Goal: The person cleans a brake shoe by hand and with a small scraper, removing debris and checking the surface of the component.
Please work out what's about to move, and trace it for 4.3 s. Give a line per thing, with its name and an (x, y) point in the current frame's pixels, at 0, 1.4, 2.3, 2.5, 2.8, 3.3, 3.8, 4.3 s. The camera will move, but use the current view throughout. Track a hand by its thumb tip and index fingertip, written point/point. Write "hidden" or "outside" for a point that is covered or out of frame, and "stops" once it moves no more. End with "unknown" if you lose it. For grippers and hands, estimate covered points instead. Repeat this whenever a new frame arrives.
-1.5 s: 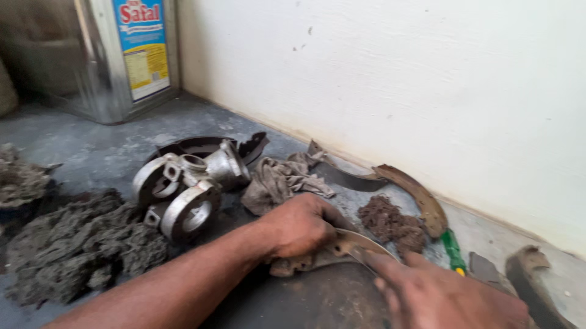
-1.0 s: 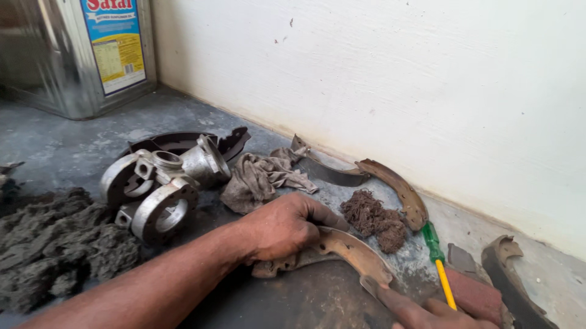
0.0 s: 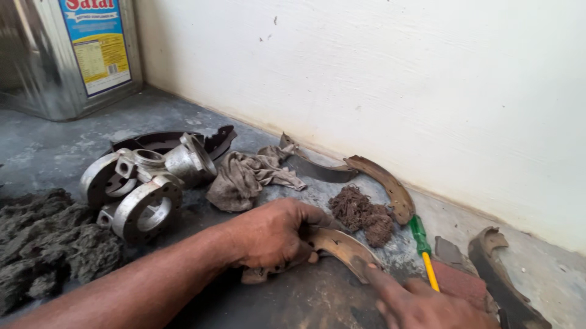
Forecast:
flat metal scraper blade: (364, 269) (360, 270) (372, 286) (355, 267) (359, 272) (368, 287) (351, 263) (378, 288)
right hand: (387, 309)/(377, 277) (385, 300)/(375, 279) (399, 317)/(388, 291) (400, 319)/(393, 303) (394, 321)/(387, 299) (387, 315)/(376, 286) (393, 318)/(383, 292) (400, 319)/(388, 291)

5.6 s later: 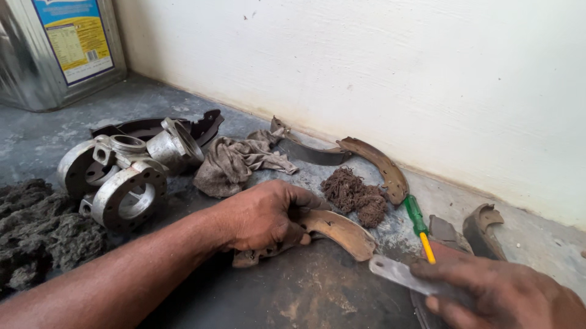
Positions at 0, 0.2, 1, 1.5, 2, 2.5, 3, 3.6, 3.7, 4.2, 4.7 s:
rusty brake shoe with lever: (318, 222) (316, 222) (316, 226) (316, 226) (316, 226) (304, 222) (310, 223) (314, 223) (313, 224) (318, 221) (320, 217)
flat metal scraper blade: (401, 274) (403, 269) (372, 266) (379, 271) (335, 263) (367, 252) (353, 239) (342, 234) (344, 235) (330, 234) (338, 229)
left hand: (311, 245)/(323, 213) (312, 245)/(324, 213) (311, 247)/(326, 215) (307, 247)/(322, 214) (302, 248)/(320, 222) (265, 286)/(298, 207) (266, 295)/(303, 214) (272, 287)/(314, 220) (272, 286)/(314, 220) (274, 280)/(313, 217) (284, 274)/(310, 214)
right hand: (428, 296)/(423, 276) (427, 296)/(426, 274) (408, 300)/(396, 278) (407, 299)/(396, 279) (376, 296)/(367, 276) (389, 276)/(388, 258) (380, 269)/(372, 246) (368, 262)/(364, 244) (365, 259)/(364, 239) (350, 260)/(345, 236) (360, 255)/(341, 232)

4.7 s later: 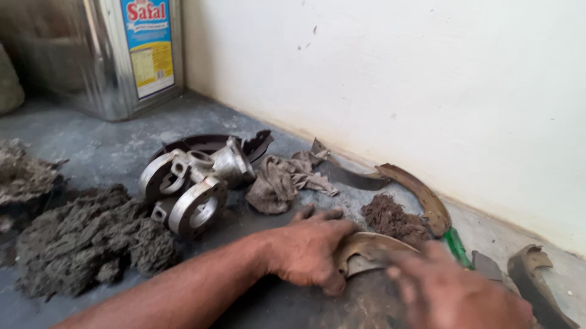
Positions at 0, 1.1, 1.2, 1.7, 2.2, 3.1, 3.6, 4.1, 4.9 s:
rusty brake shoe with lever: (368, 244) (372, 245) (375, 247) (372, 247) (376, 244) (377, 242) (380, 246) (379, 243) (376, 244)
flat metal scraper blade: (381, 257) (380, 258) (368, 268) (383, 262) (390, 259) (356, 261) (361, 270) (376, 258) (369, 256)
left hand: (332, 296)/(356, 240) (335, 296)/(355, 241) (336, 296)/(357, 241) (336, 296)/(355, 242) (340, 306)/(358, 238) (330, 304)/(362, 244) (334, 302)/(360, 246) stops
right hand: (404, 287)/(383, 260) (407, 294)/(398, 272) (392, 293)/(383, 265) (398, 287)/(386, 261) (401, 291)/(401, 266) (387, 299)/(373, 274) (390, 301)/(380, 268) (402, 298)/(393, 273) (388, 289)/(381, 265)

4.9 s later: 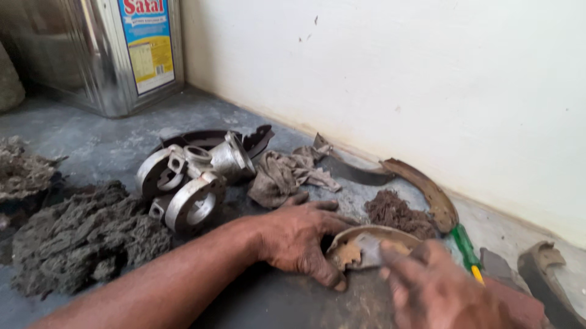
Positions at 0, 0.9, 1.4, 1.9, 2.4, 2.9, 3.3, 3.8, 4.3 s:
flat metal scraper blade: (372, 249) (366, 253) (364, 259) (358, 268) (359, 268) (357, 269) (360, 267) (373, 252) (387, 252)
left hand: (335, 296)/(360, 237) (336, 295)/(361, 239) (336, 294)/(360, 240) (335, 296)/(360, 239) (336, 292)/(359, 238) (336, 293)/(362, 236) (335, 292)/(358, 237) (343, 299)/(363, 217) (350, 295)/(363, 215)
right hand: (391, 283)/(384, 259) (388, 289)/(381, 268) (382, 299)/(375, 274) (382, 306)/(374, 275) (386, 304)/(381, 274) (384, 307)/(375, 274) (387, 306)/(379, 270) (399, 291)/(385, 254) (411, 287)/(397, 253)

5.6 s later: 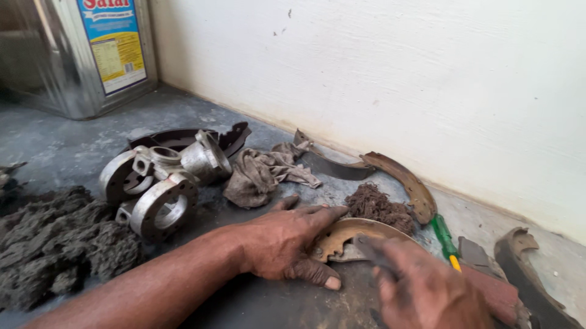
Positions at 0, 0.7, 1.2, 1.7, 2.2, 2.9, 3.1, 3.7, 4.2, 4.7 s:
rusty brake shoe with lever: (363, 230) (373, 235) (375, 234) (375, 234) (371, 234) (361, 202) (363, 206) (363, 219) (348, 210) (346, 206)
flat metal scraper blade: (371, 251) (342, 255) (346, 256) (341, 260) (365, 267) (381, 247) (379, 253) (380, 262) (357, 271) (349, 260)
brown clump of cotton waste: (379, 206) (379, 206) (379, 206) (379, 206) (379, 206) (372, 187) (366, 186) (369, 192) (353, 182) (360, 182)
left hand: (335, 290)/(342, 207) (322, 295)/(346, 238) (321, 297)/(348, 237) (325, 296)/(343, 231) (343, 222)/(341, 200) (333, 230)/(337, 202) (335, 235)/(340, 205) (349, 220)/(335, 203) (338, 228)/(335, 198) (336, 225)/(336, 197)
right hand: (376, 267)/(366, 250) (355, 279)/(349, 253) (356, 281)/(352, 255) (359, 290)/(351, 258) (373, 292)/(378, 263) (398, 281)/(394, 244) (394, 283)/(387, 247) (390, 288)/(383, 250) (385, 308)/(367, 266) (384, 308)/(368, 268)

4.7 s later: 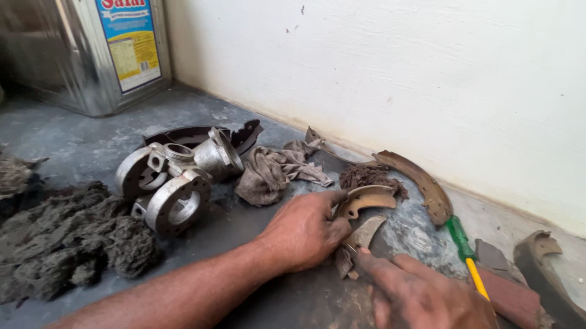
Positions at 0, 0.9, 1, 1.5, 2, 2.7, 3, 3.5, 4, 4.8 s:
rusty brake shoe with lever: (355, 207) (357, 203) (352, 208) (346, 206) (363, 216) (370, 234) (373, 231) (360, 242) (351, 225) (371, 215)
flat metal scraper blade: (357, 260) (366, 267) (353, 261) (358, 280) (368, 261) (372, 255) (439, 241) (421, 251) (368, 268) hidden
left hand: (345, 225)/(344, 196) (339, 219)/(338, 194) (340, 220)/(339, 195) (333, 218)/(332, 192) (342, 226)/(348, 205) (352, 233)/(355, 206) (324, 301)/(348, 219) (326, 197)/(319, 176) (331, 199)/(323, 174) (362, 253)/(370, 227)
right hand: (393, 310)/(376, 269) (390, 304)/(374, 262) (372, 295)/(361, 252) (393, 312)/(369, 265) (397, 294)/(379, 256) (394, 275)/(378, 243) (416, 263)/(435, 237) (413, 277)/(414, 238) (358, 289)/(354, 263) (395, 260)/(397, 243)

